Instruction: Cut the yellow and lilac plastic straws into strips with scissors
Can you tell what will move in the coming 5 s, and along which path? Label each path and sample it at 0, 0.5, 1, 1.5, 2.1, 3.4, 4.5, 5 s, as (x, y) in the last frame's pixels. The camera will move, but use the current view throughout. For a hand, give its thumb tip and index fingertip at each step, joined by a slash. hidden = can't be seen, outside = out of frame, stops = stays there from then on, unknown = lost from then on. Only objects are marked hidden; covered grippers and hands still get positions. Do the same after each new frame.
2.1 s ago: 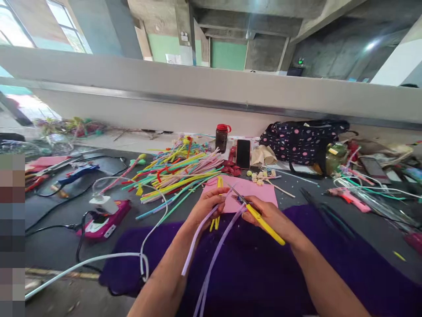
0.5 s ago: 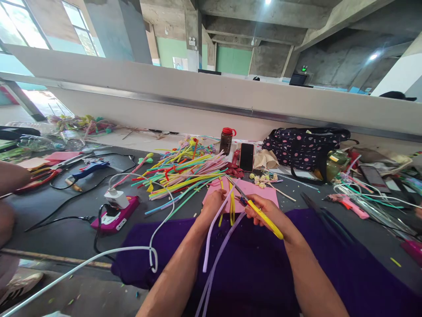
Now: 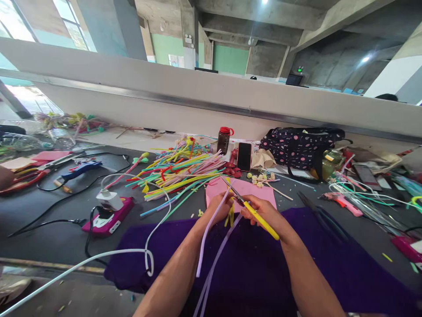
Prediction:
yellow and red scissors: (250, 209) (250, 210) (245, 205) (242, 208) (242, 210) (244, 209) (242, 214) (240, 215)
lilac straw: (206, 230) (207, 229) (211, 229) (215, 229) (216, 231) (209, 227) (214, 226) (216, 227)
left hand: (231, 201)/(236, 198) (225, 190)/(226, 194) (227, 198)/(225, 201) (227, 206)/(224, 212) (224, 210)/(223, 215) (225, 196)/(224, 197) (224, 210)/(222, 219) (230, 212)/(222, 221)
right hand: (241, 211)/(238, 202) (242, 213)/(238, 202) (238, 207)/(235, 205) (239, 208)/(237, 208) (241, 210)/(236, 208) (236, 216)/(235, 206) (236, 217)/(235, 209) (236, 217)/(237, 212)

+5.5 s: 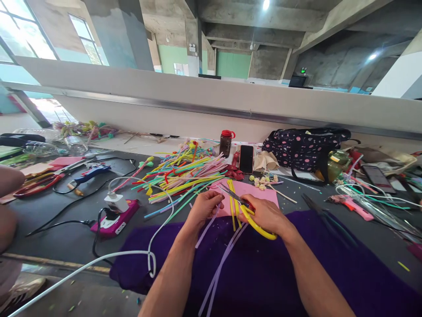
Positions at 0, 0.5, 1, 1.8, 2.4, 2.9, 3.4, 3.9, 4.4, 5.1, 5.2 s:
yellow and red scissors: (246, 211) (242, 214) (243, 214) (242, 219) (242, 221) (249, 206) (245, 207) (251, 200) (247, 209) stops
lilac straw: (210, 221) (210, 222) (209, 224) (217, 228) (217, 229) (218, 223) (221, 229) (219, 219) (214, 206) (213, 211) (214, 211)
left hand: (224, 196)/(222, 200) (224, 195)/(222, 200) (227, 198)/(225, 200) (234, 212)/(224, 223) (227, 217)/(225, 223) (233, 205)/(231, 209) (235, 217)/(239, 217) (232, 204)/(229, 208) (220, 192)/(223, 192) (222, 197)/(226, 195) (223, 197)/(226, 195)
right hand: (241, 214)/(241, 200) (236, 219)/(234, 206) (238, 219)/(234, 211) (239, 220)/(240, 215) (241, 220)/(242, 217) (239, 206)/(240, 193) (238, 208)/(236, 193) (239, 202)/(240, 190) (238, 215)/(238, 202) (237, 216)/(237, 209) (239, 213)/(237, 212)

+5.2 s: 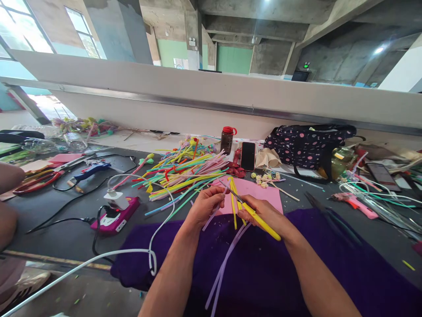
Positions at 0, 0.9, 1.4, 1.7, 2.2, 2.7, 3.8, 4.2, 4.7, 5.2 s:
yellow and red scissors: (249, 210) (242, 219) (247, 209) (248, 208) (244, 212) (243, 213) (248, 208) (244, 212) (242, 214) (241, 218)
lilac straw: (215, 210) (218, 228) (217, 215) (221, 204) (224, 213) (222, 217) (219, 189) (220, 197) (221, 210) (220, 201)
lilac straw: (223, 266) (227, 271) (227, 265) (226, 265) (226, 266) (230, 266) (234, 267) (234, 268) (233, 269) (238, 270)
lilac straw: (222, 266) (227, 263) (227, 261) (226, 261) (225, 263) (230, 260) (235, 260) (234, 260) (233, 262) (235, 263)
left hand: (225, 195)/(228, 193) (235, 211)/(227, 222) (225, 201)/(226, 205) (224, 192)/(225, 193) (227, 194)/(225, 200) (229, 203)/(227, 210) (224, 195)/(224, 193) (225, 193)/(223, 198) (226, 199)/(225, 201) (234, 210)/(227, 221)
right hand: (241, 212)/(239, 210) (240, 219)/(242, 214) (241, 210)/(243, 203) (241, 211)/(242, 200) (237, 216)/(235, 204) (237, 216)/(237, 210) (241, 210)/(243, 197) (237, 217)/(237, 202) (235, 218)/(236, 208) (239, 219)/(241, 213)

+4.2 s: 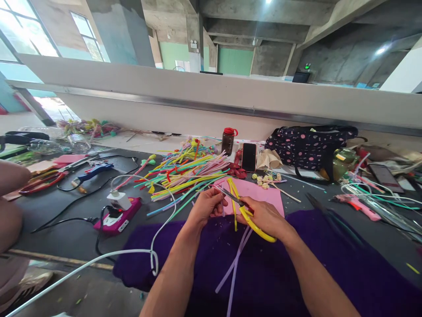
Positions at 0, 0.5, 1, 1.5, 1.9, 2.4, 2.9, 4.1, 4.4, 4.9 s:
lilac straw: (221, 197) (222, 210) (222, 202) (221, 194) (221, 188) hidden hidden (219, 185) hidden hidden
left hand: (227, 193)/(225, 199) (228, 200)/(226, 202) (235, 211)/(228, 222) (232, 213)/(227, 223) (226, 194)/(225, 197) (228, 197)/(228, 198) (231, 210)/(227, 217) (223, 194)/(221, 195) (224, 197)/(223, 199) (224, 196)/(228, 201)
right hand: (238, 217)/(238, 203) (237, 218)/(238, 209) (240, 220)/(242, 214) (241, 219)/(243, 215) (243, 208)/(245, 196) (237, 217)/(238, 203) (238, 221)/(239, 211) (241, 213)/(242, 198) (237, 219)/(238, 204) (237, 217)/(236, 209)

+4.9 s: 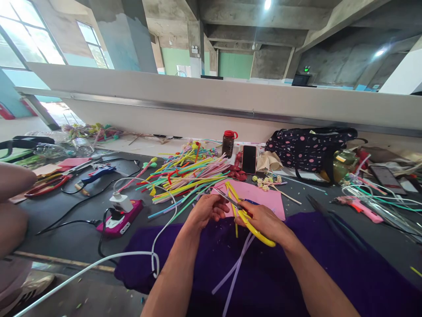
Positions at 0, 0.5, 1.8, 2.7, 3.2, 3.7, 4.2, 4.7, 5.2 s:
yellow and red scissors: (244, 217) (241, 220) (283, 195) (277, 198) (271, 199) (275, 195) (276, 197) (274, 198) (279, 196)
lilac straw: (237, 271) (237, 272) (238, 263) (236, 248) (233, 243) (238, 248) (235, 253) stops
lilac straw: (235, 265) (236, 267) (258, 267) stops
left hand: (224, 199)/(228, 203) (228, 206)/(229, 211) (270, 223)/(264, 222) (240, 196)/(242, 191) (240, 198)/(239, 203) (259, 223)/(254, 227) (259, 228)/(256, 231) (262, 234)/(257, 236) (261, 226)/(257, 228)
right hand: (237, 219)/(237, 211) (237, 223)/(239, 215) (277, 192)/(274, 183) (267, 197)/(266, 188) (261, 204)/(261, 190) (266, 202)/(266, 187) (264, 201)/(265, 188) (264, 202)/(264, 190) (268, 201)/(267, 187)

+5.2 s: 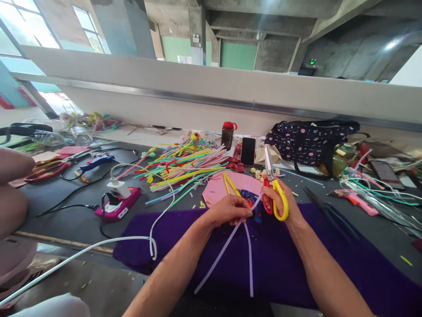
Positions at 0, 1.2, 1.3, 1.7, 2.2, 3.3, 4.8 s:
yellow and red scissors: (274, 186) (273, 186) (271, 187) (268, 188) (266, 191) (244, 201) (231, 205)
lilac straw: (229, 240) (230, 243) (231, 243) (228, 242) (230, 237) (206, 238) (206, 251)
left hand: (254, 213)/(251, 216) (254, 217)/(251, 220) (255, 215)/(252, 218) (254, 213)/(251, 215) (237, 191)/(240, 195) (223, 187)/(226, 187) (217, 201)/(220, 208)
right hand: (263, 190)/(263, 177) (263, 190)/(263, 178) (261, 190)/(261, 178) (258, 190)/(257, 180) (259, 191)/(255, 182) (236, 208)/(235, 195) (229, 204)/(231, 204)

